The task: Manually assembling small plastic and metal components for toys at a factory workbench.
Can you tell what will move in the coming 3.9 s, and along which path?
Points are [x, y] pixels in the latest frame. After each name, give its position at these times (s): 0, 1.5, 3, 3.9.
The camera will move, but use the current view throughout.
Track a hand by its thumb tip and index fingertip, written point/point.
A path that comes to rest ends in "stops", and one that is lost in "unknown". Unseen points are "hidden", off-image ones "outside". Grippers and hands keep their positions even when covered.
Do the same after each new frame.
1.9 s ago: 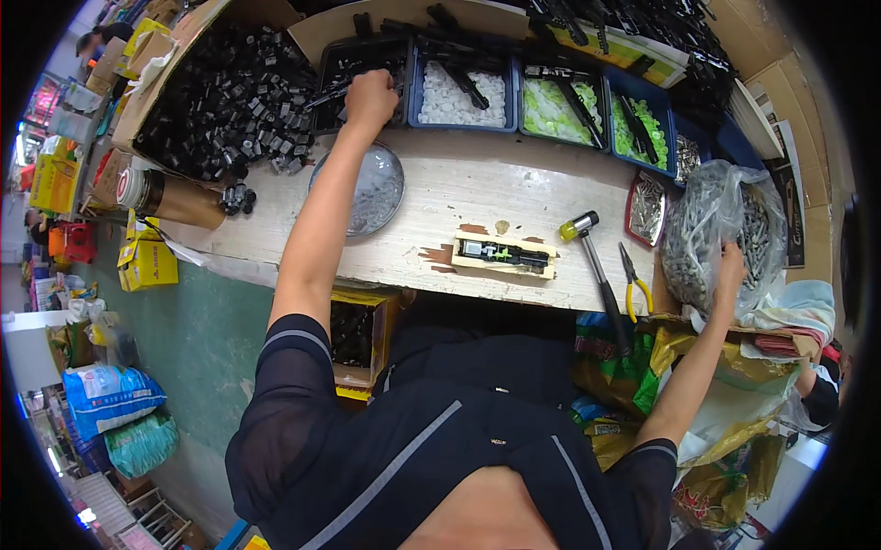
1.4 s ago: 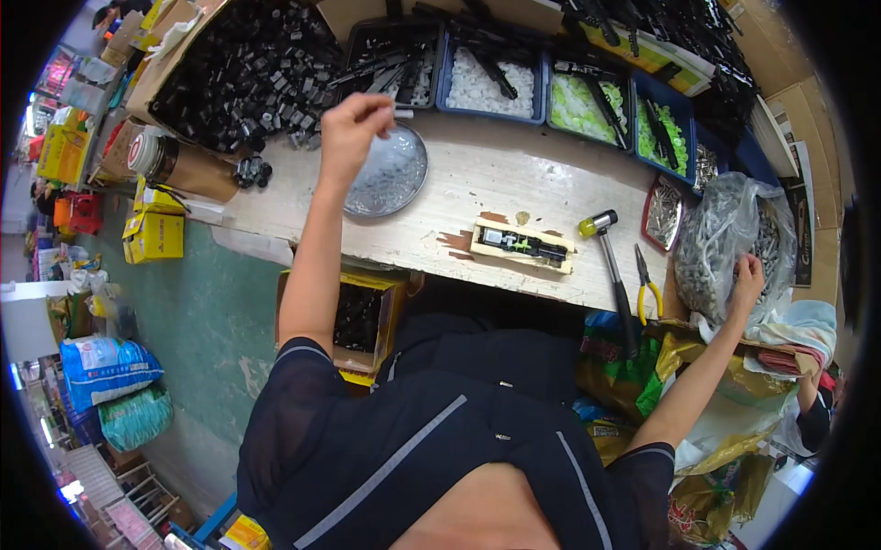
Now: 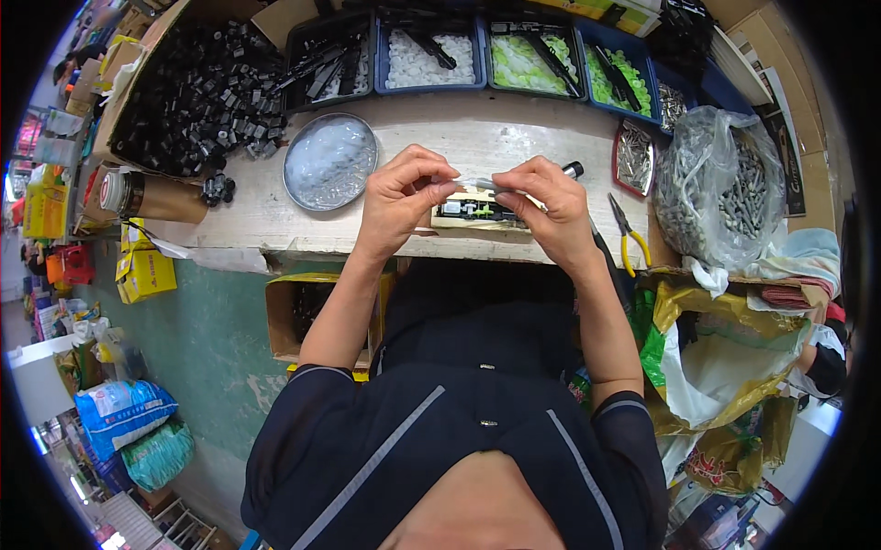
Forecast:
long black plastic toy cover: [619, 80] [619, 80] [625, 74] [500, 168]
small metal spring: [465, 181] [494, 209] stops
small gray plastic plunger: [490, 184] [512, 212] stops
left hand: [454, 189]/[457, 174] [485, 219]/[485, 202] [480, 217]/[479, 209] [454, 201]/[463, 182]
right hand: [503, 198]/[500, 181] [525, 218]/[529, 211] [617, 70]/[625, 69] [520, 184]/[527, 173]

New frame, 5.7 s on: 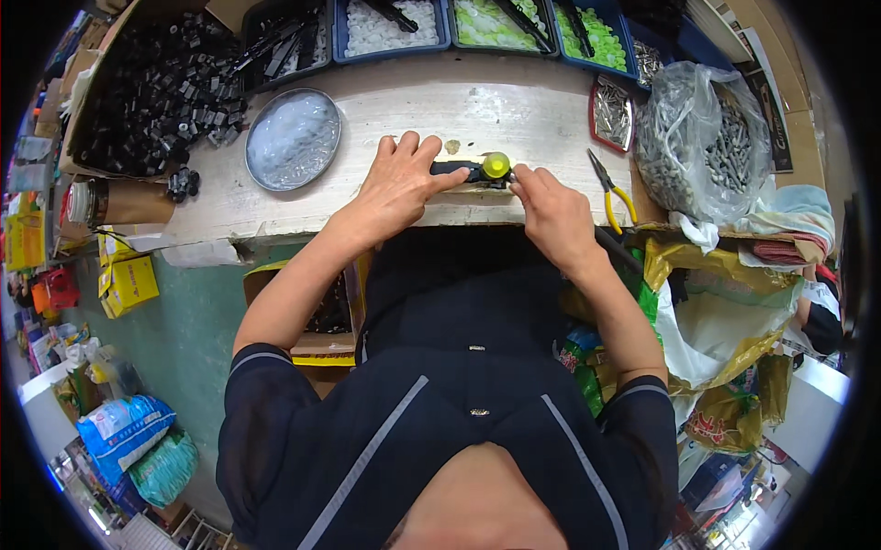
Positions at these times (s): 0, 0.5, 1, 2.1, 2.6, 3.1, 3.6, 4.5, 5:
small mallet with yellow head and black handle: [557, 216] [558, 218] [562, 222] [496, 177] [536, 200] [586, 183] [593, 198] stops
black toy body with green inner parts: [471, 177] [471, 177] [471, 177] [471, 177] [471, 177] [464, 107] [465, 70] stops
long black plastic toy cover: [468, 169] [468, 169] [468, 169] [468, 169] [468, 169] [465, 104] [465, 67] stops
long black plastic toy shell: [520, 21] [520, 21] [520, 21] [520, 21] [520, 21] [520, 21] [498, 66] [451, 169] [446, 171]
small black and silver block: hidden hidden hidden hidden hidden hidden hidden [189, 168] [218, 183]
left hand: [412, 187]/[464, 174] [419, 182]/[467, 178] [421, 178]/[464, 176] [418, 198]/[386, 134] [438, 194]/[438, 135] [447, 110]/[456, 102] [381, 86]/[385, 79] [209, 164]/[198, 170] [225, 184]/[225, 186]
right hand: [523, 189]/[524, 174] [515, 190]/[522, 179] [521, 191]/[524, 178] [457, 159]/[465, 154] [494, 167]/[497, 160] [585, 165]/[587, 151] [528, 20]/[526, 13] [463, 194]/[434, 169] unknown

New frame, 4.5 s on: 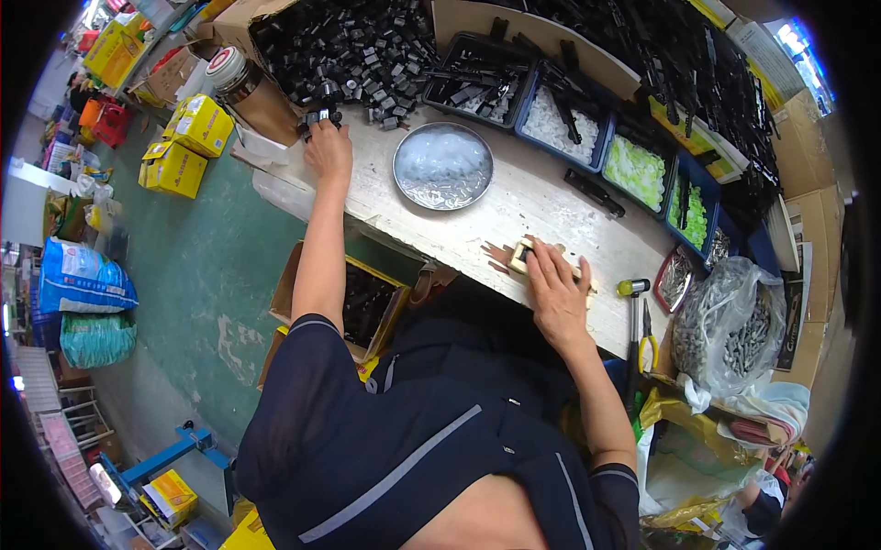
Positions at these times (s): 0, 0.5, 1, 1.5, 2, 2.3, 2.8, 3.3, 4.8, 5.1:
small black and silver block: [324, 120] [345, 152] [513, 233] [522, 251] [521, 255] [521, 255] [521, 255] [521, 255] hidden hidden
small white plastic cap: hidden hidden hidden hidden hidden hidden [544, 110] [562, 219] [549, 267] [551, 261]
small metal pin: hidden hidden hidden hidden hidden hidden [679, 271] [669, 265] [561, 280] [555, 265]
left hand: [343, 130]/[330, 128] [352, 158]/[348, 158] [514, 225]/[509, 228] [531, 249]/[528, 247] [547, 181]/[539, 172] [548, 119]/[543, 106] [542, 118]/[546, 109] [566, 222]/[574, 209] [549, 277]/[558, 259] [547, 270]/[555, 254]

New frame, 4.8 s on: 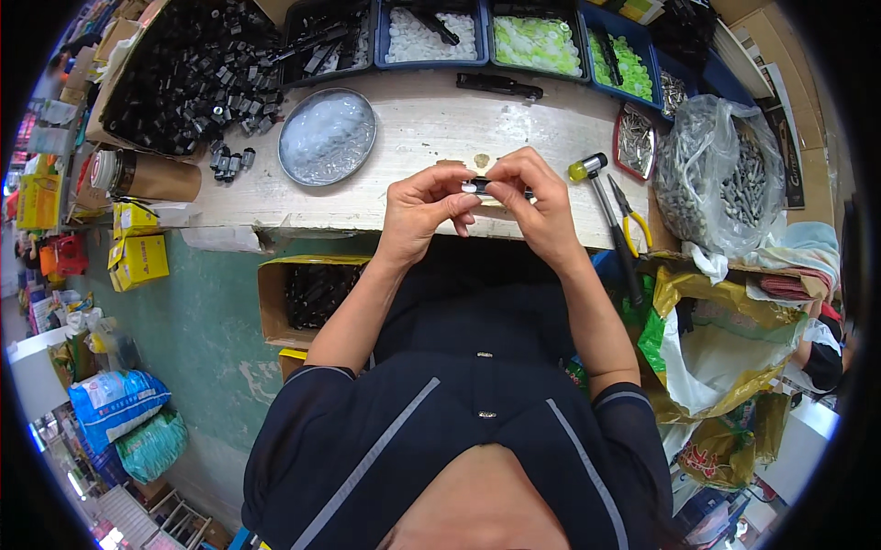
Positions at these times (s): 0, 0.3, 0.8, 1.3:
small metal pin: [486, 195] [474, 181] hidden hidden
left hand: [472, 198]/[475, 174] [467, 191]/[469, 169] [457, 188]/[459, 167] [456, 188]/[458, 170]

